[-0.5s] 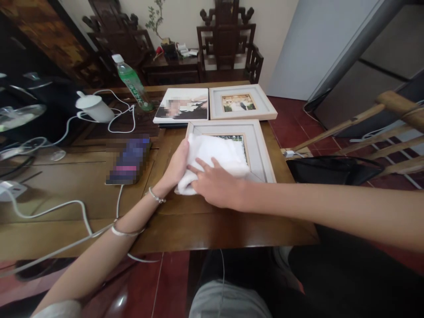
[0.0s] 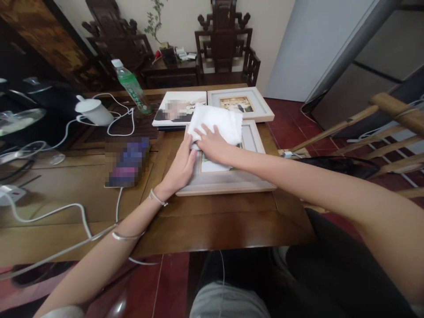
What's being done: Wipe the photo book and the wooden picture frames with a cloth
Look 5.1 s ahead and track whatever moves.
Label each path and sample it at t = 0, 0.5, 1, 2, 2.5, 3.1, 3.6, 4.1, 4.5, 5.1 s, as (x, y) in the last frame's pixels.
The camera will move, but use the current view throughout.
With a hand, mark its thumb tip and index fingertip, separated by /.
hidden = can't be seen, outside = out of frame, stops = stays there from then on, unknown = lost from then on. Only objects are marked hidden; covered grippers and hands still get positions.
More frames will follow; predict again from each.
folded white cloth: (216, 127) (229, 163) (246, 115) (245, 121) (248, 167) (246, 119) (249, 174) (242, 120) (248, 157) (240, 126)
left hand: (196, 151)/(194, 134) (197, 154)/(201, 144) (191, 159)/(200, 145) (191, 158)/(201, 146) (190, 158)/(199, 146) (189, 158)/(199, 146) (190, 158)/(200, 146) (190, 158)/(201, 146) (190, 158)/(200, 146) (194, 157)/(201, 145)
right hand: (205, 147)/(197, 146) (230, 174)/(217, 183) (247, 136)/(232, 133) (250, 141)/(227, 138) (253, 189)/(229, 192) (247, 139)/(231, 138) (251, 197)/(227, 199) (246, 143)/(223, 137) (246, 178)/(228, 181) (245, 149)/(220, 144)

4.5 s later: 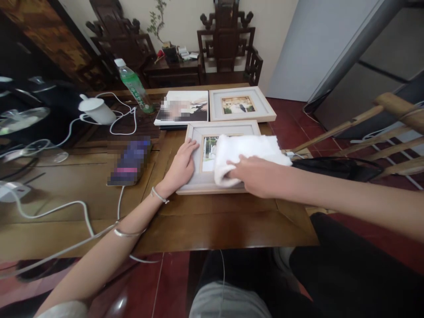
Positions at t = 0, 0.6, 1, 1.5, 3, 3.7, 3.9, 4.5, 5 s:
folded white cloth: (249, 157) (242, 126) (245, 149) (238, 150) (230, 125) (232, 156) (228, 133) (231, 168) (232, 133)
right hand: (248, 178)/(229, 181) (247, 149)/(221, 143) (244, 169)/(226, 172) (242, 170)/(215, 167) (231, 146)/(209, 143) (231, 174)/(212, 177) (232, 151)/(208, 148) (232, 188)/(216, 197) (234, 151)/(212, 150)

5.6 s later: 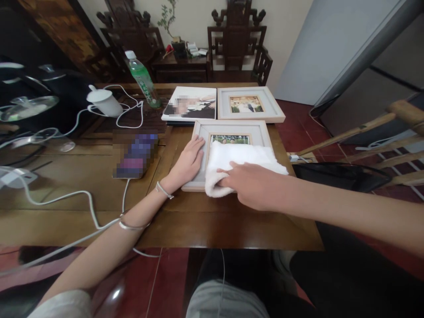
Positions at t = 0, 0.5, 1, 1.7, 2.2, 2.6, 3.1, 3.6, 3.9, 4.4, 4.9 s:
folded white cloth: (242, 165) (227, 129) (245, 158) (217, 118) (264, 117) (284, 134) (280, 138) (286, 149) (294, 170) (242, 167) (281, 162)
left hand: (202, 151)/(208, 142) (200, 145)/(203, 133) (205, 150)/(207, 143) stops
right hand: (240, 185)/(223, 190) (222, 148)/(207, 148) (242, 176)/(225, 182) (210, 135)/(201, 134) (259, 134)/(248, 133) (275, 154)/(263, 154) (275, 155)/(259, 155) (276, 168)/(263, 168) (280, 192)/(263, 195) (235, 190)/(227, 195) (270, 177)/(259, 183)

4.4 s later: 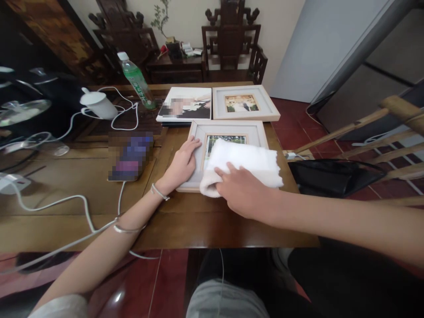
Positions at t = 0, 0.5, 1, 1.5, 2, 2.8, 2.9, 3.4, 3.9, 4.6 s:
folded white cloth: (238, 166) (276, 160) (252, 130) (250, 165) (245, 125) (236, 139) (238, 126) (253, 159) (224, 164) (235, 164)
left hand: (192, 155)/(203, 145) (193, 155)/(203, 145) (192, 155)/(203, 145) (193, 155)/(204, 145) (193, 155)/(203, 145) (194, 156)/(204, 145) (194, 156)/(205, 145) (193, 155)/(204, 145) (195, 149)/(202, 143) (198, 148)/(202, 143)
right hand: (232, 189)/(224, 194) (265, 175)/(256, 182) (248, 153)/(234, 150) (246, 186)/(226, 184) (242, 150)/(224, 143) (234, 159)/(214, 153) (236, 149)/(217, 141) (243, 181)/(234, 186) (215, 186)/(207, 193) (226, 186)/(219, 191)

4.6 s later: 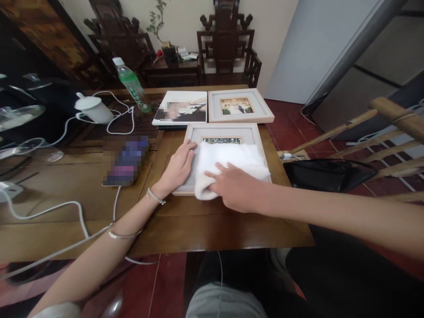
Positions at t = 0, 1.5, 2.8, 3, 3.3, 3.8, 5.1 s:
folded white cloth: (231, 166) (210, 110) (205, 120) (213, 118) (242, 117) (249, 157) (222, 132)
left hand: (194, 151)/(199, 145) (198, 155)/(204, 152) (201, 159)/(208, 159) (200, 158)/(208, 159) (199, 158)/(207, 158) (196, 153)/(200, 146) (195, 150)/(198, 140)
right hand: (223, 188)/(215, 194) (212, 120)/(202, 125) (203, 138)/(192, 137) (210, 135)/(200, 134) (238, 135)/(230, 136) (243, 176)/(231, 177) (219, 152)/(205, 151)

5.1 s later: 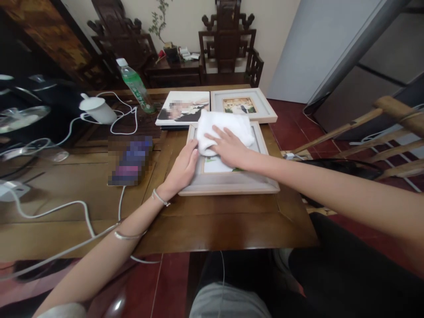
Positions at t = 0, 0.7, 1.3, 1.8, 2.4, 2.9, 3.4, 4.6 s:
folded white cloth: (225, 133) (224, 155) (230, 119) (272, 122) (247, 165) (259, 135) (260, 177) (247, 165)
left hand: (198, 150)/(200, 141) (203, 157)/(206, 148) (201, 159)/(205, 149) stops
right hand: (221, 152)/(208, 151) (233, 165)/(214, 165) (229, 135)/(219, 136) (262, 140)/(255, 142) (257, 175)/(227, 176) (258, 157)/(242, 153) (258, 199)/(234, 194) (248, 187)/(223, 184)

